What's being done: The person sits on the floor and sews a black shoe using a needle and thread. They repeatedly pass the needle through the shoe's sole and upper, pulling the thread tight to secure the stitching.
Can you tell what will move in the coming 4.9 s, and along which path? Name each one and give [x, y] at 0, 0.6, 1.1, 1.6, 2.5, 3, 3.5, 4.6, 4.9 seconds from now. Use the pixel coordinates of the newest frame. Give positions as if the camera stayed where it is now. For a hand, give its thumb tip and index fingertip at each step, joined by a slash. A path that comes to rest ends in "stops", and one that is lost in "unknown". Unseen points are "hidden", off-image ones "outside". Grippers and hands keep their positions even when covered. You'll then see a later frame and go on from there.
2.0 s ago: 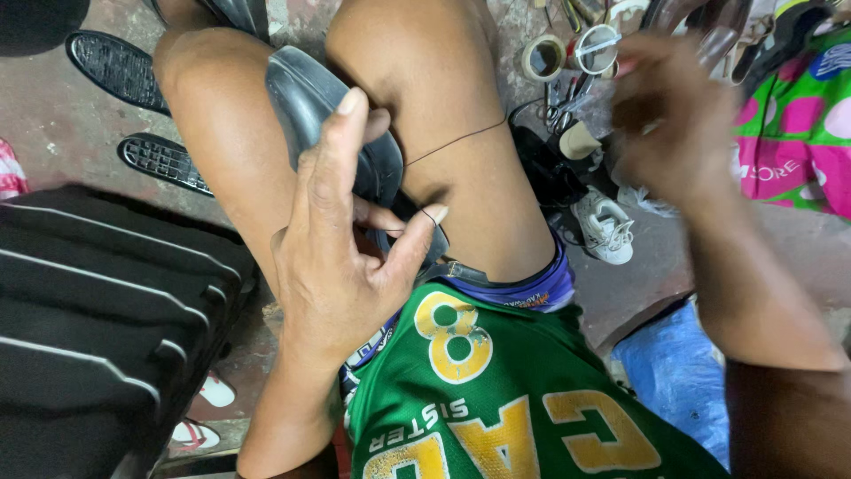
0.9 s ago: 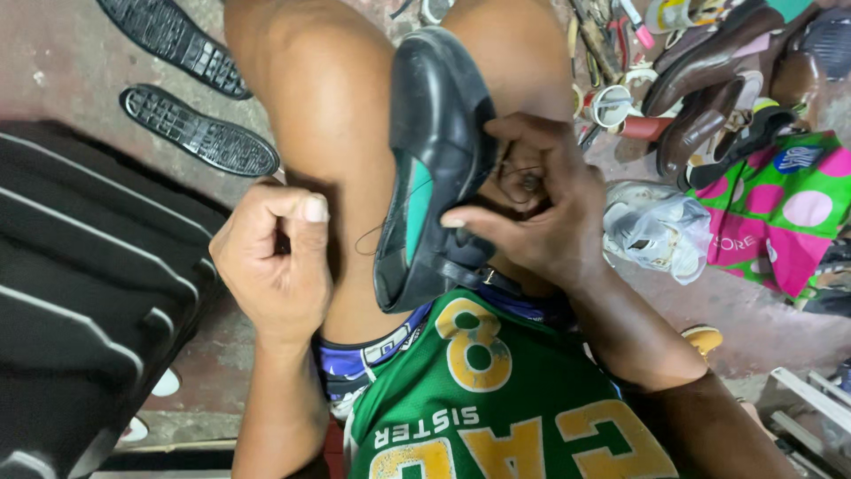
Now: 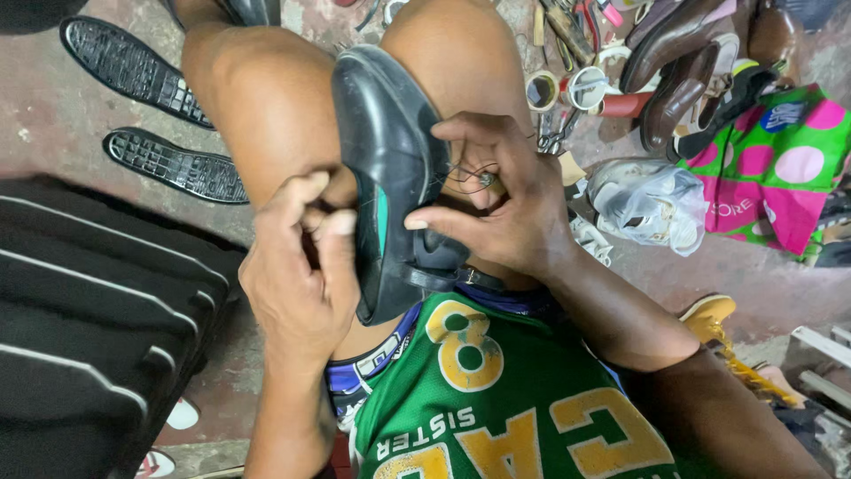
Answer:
black heeled shoe with strap: [396, 186] [392, 178] [400, 180] [401, 187] [393, 173] [390, 174] [388, 173] [387, 166] [381, 173]
wooden-handled stitching awl needle: [484, 177] [470, 178] [524, 210] [530, 190] [557, 155] [572, 135] [488, 194] [446, 165] [434, 171]
black sewing thread: [459, 173] [300, 213] [452, 170] [462, 188] [469, 162] [474, 146] [276, 199] stops
left hand: [341, 215]/[323, 202] [216, 209]/[212, 230] [384, 197]/[354, 225] [370, 215]/[364, 215] [393, 199]/[373, 214] [400, 215]/[386, 194] [401, 212]/[391, 197] stops
right hand: [411, 218]/[451, 126] [402, 216]/[438, 125] [475, 246]/[489, 126] [481, 197]/[505, 197] [451, 124]/[456, 149] [550, 118]/[524, 110] [468, 189]/[449, 162] [464, 173]/[459, 155] [444, 172]/[475, 163]

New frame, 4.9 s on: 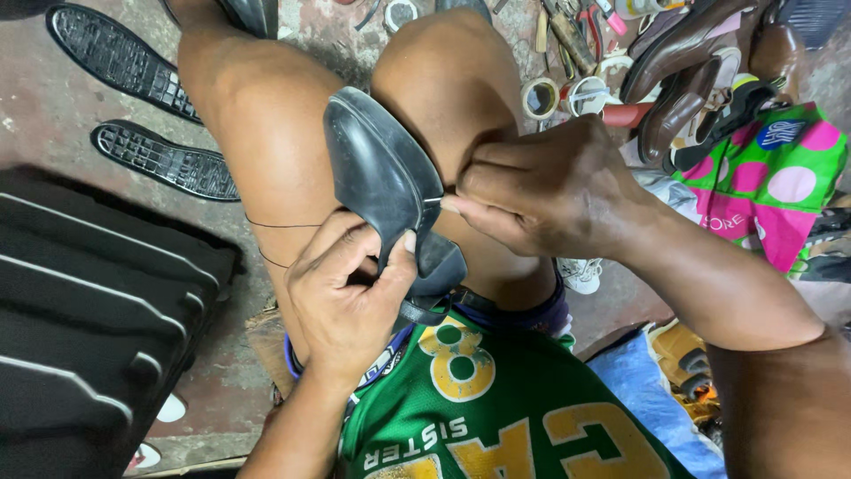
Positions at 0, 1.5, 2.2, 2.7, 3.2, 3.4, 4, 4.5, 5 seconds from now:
black heeled shoe with strap: [391, 200] [404, 207] [396, 211] [389, 208] [419, 194] [442, 191] [414, 199] [396, 170] [408, 179]
wooden-handled stitching awl needle: [445, 200] [492, 178] [471, 189] [461, 187] [453, 192] [475, 197] hidden hidden [445, 193]
black sewing thread: [282, 225] [287, 299] [278, 245] [252, 248] [289, 227] [310, 238] [288, 226] [474, 169] [449, 197]
left hand: [410, 237]/[399, 230] [266, 309]/[285, 306] [375, 210]/[381, 240] [380, 206]/[375, 230] [407, 200]/[411, 198] [419, 197]/[431, 189] [401, 202]/[403, 208] [447, 240]/[430, 211] [411, 205]/[404, 188]
right hand: [455, 201]/[487, 192] [466, 180]/[480, 182] [458, 206]/[460, 185] [444, 203]/[449, 183] [368, 216]/[382, 194] [301, 241]/[323, 209] [455, 200]/[532, 161] [495, 191]/[557, 174] [448, 223]/[473, 178]

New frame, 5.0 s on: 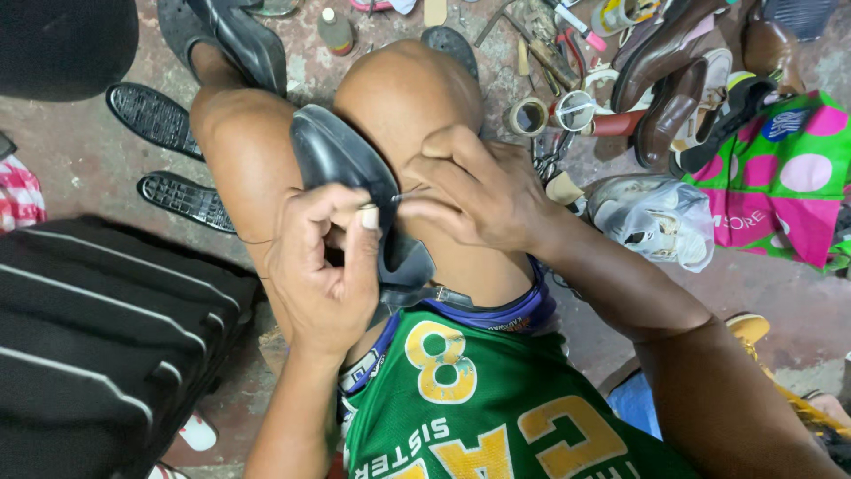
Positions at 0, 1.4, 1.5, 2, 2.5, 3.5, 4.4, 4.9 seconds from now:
black heeled shoe with strap: [362, 184] [364, 194] [377, 197] [349, 179] [381, 214] [375, 207] [365, 212] [372, 199]
wooden-handled stitching awl needle: [403, 197] hidden hidden hidden [450, 212] [477, 211] [419, 216] [500, 152]
black sewing thread: [399, 197] [455, 203] [457, 199] [422, 205] [439, 209] [440, 195] [266, 228] [266, 227]
left hand: [368, 206]/[357, 191] [428, 249]/[382, 143] [431, 246]/[385, 142] [380, 232]/[365, 178] [355, 241]/[324, 271] [360, 226]/[326, 265] [374, 239]/[358, 251] [389, 252]/[357, 229]
right hand: [409, 223]/[426, 182] [778, 93]/[806, 93] [792, 87]/[828, 69] [426, 191]/[420, 145] [393, 246]/[418, 165] [430, 246]/[448, 135] [367, 193]/[387, 201] [525, 98]/[483, 114]

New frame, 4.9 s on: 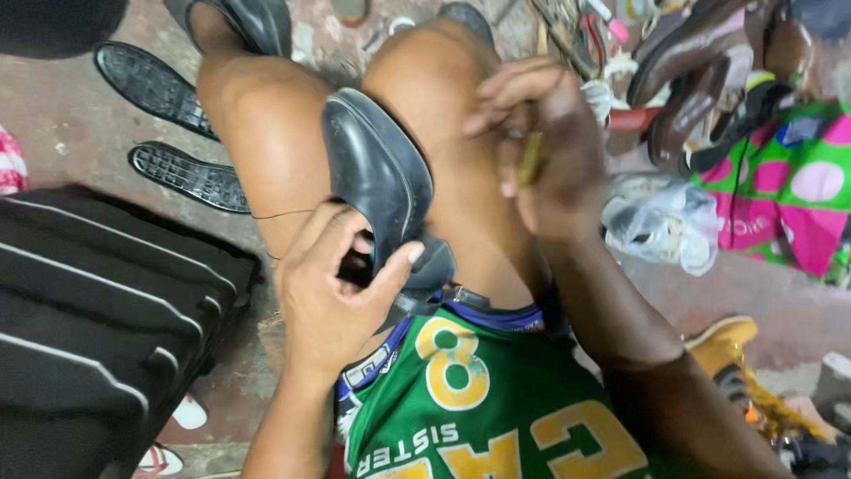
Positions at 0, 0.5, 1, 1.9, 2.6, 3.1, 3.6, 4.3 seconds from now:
black heeled shoe with strap: [388, 200] [381, 210] [377, 203] [374, 200] [372, 200] [376, 216] [377, 210] [376, 208]
wooden-handled stitching awl needle: [528, 153] [497, 208] [439, 200] [409, 186] [418, 185] [450, 181] [455, 175] [455, 174]
black sewing thread: [279, 214] [279, 214] [279, 214] [279, 214] [279, 214] [254, 227] [240, 233] [331, 248]
left hand: [405, 255]/[372, 231] [382, 238]/[381, 219] [378, 235]/[376, 204] [388, 232]/[368, 236] [391, 232]/[370, 247] [316, 257]/[324, 258] [341, 236]/[315, 215] [251, 234]/[301, 238]
right hand: [559, 96]/[510, 112] [484, 207]/[467, 180] [449, 209]/[420, 180] [457, 226]/[426, 185] [430, 188]/[453, 178] [421, 193]/[429, 176] [431, 182]/[443, 169] [437, 186]/[444, 175]

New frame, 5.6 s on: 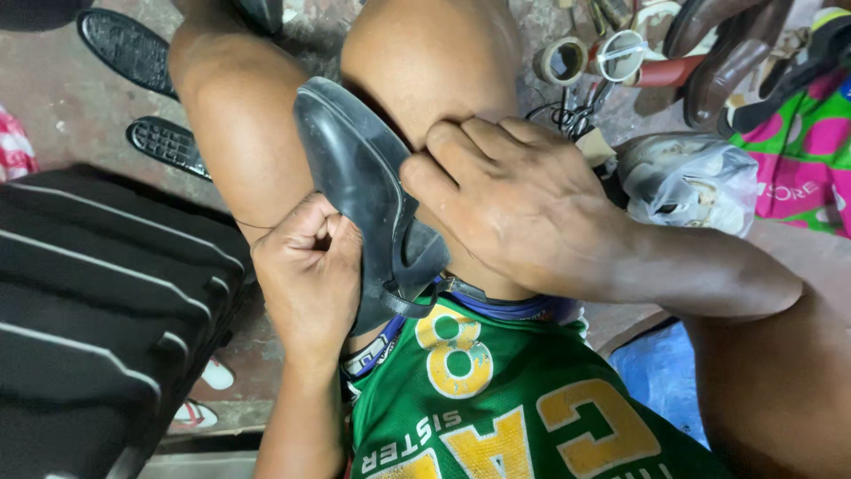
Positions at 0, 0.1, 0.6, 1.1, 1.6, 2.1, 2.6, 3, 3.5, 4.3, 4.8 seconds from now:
black heeled shoe with strap: [372, 197] [372, 200] [369, 191] [357, 180] [367, 152] [373, 152] [379, 196] [379, 196] [379, 196] [383, 177] [395, 188]
wooden-handled stitching awl needle: [414, 181] [411, 183] [476, 127] [524, 151] [521, 165] [460, 234] [524, 169] [541, 165] [465, 170] [496, 150] [493, 150]
black sewing thread: [253, 225] [255, 229] [442, 136] [447, 158] [472, 169] [449, 165] [453, 186] [441, 180] [379, 174] [450, 144] [419, 157]
left hand: [354, 211]/[357, 223] [357, 213]/[359, 222] [360, 204]/[361, 214] [362, 220]/[336, 205] [443, 195]/[429, 182] [405, 194]/[398, 197] [384, 229]/[359, 190] [309, 182]/[276, 157] [324, 185]/[291, 155] [408, 187]/[394, 177] [379, 191]/[374, 187]
right hand: [439, 214]/[435, 180] [424, 207]/[435, 176] [427, 179]/[512, 138] [486, 170]/[559, 151] [478, 192]/[545, 166] [444, 270]/[492, 207] [486, 191]/[503, 189] [491, 181]/[504, 178] [409, 172]/[412, 156] [436, 164]/[438, 154] [443, 161]/[450, 156]

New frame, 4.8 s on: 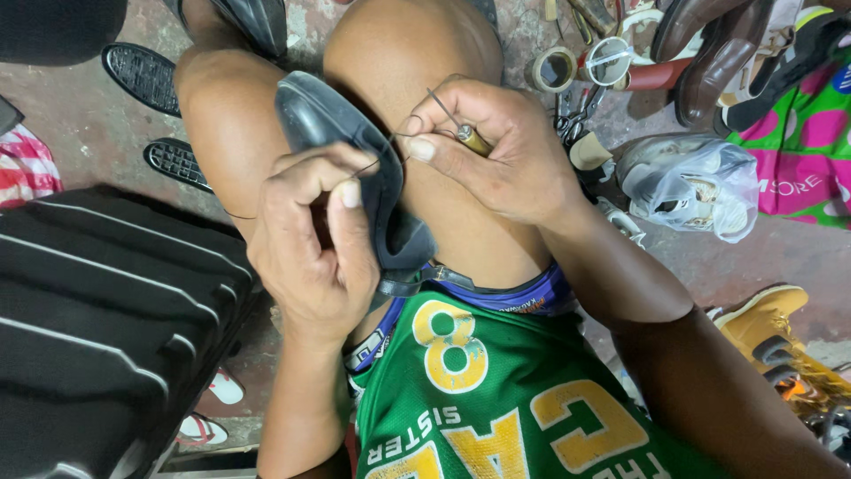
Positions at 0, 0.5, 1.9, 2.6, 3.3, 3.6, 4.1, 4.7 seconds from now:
black heeled shoe with strap: [370, 173] [352, 160] [358, 171] [331, 177] [361, 177] [361, 179] [361, 176] [355, 186]
wooden-handled stitching awl needle: [465, 133] [548, 176] [527, 152] [427, 167] [427, 173] [425, 175] [450, 169] [456, 160]
black sewing thread: [388, 141] [455, 189] [448, 150] [287, 214] [240, 204] [241, 210] [243, 212] [247, 215]
left hand: [350, 174]/[343, 170] [434, 233]/[389, 136] [315, 221]/[275, 179] [184, 226]/[186, 283] [349, 196]/[323, 235] [338, 194]/[320, 228] [311, 190]/[312, 235] [356, 201]/[339, 220]
right hand: [418, 147]/[425, 142] [490, 194]/[493, 181] [538, 138]/[501, 102] [355, 214]/[391, 101] [366, 222]/[392, 96] [364, 224]/[392, 86] [412, 216]/[420, 109] [417, 173]/[431, 179]

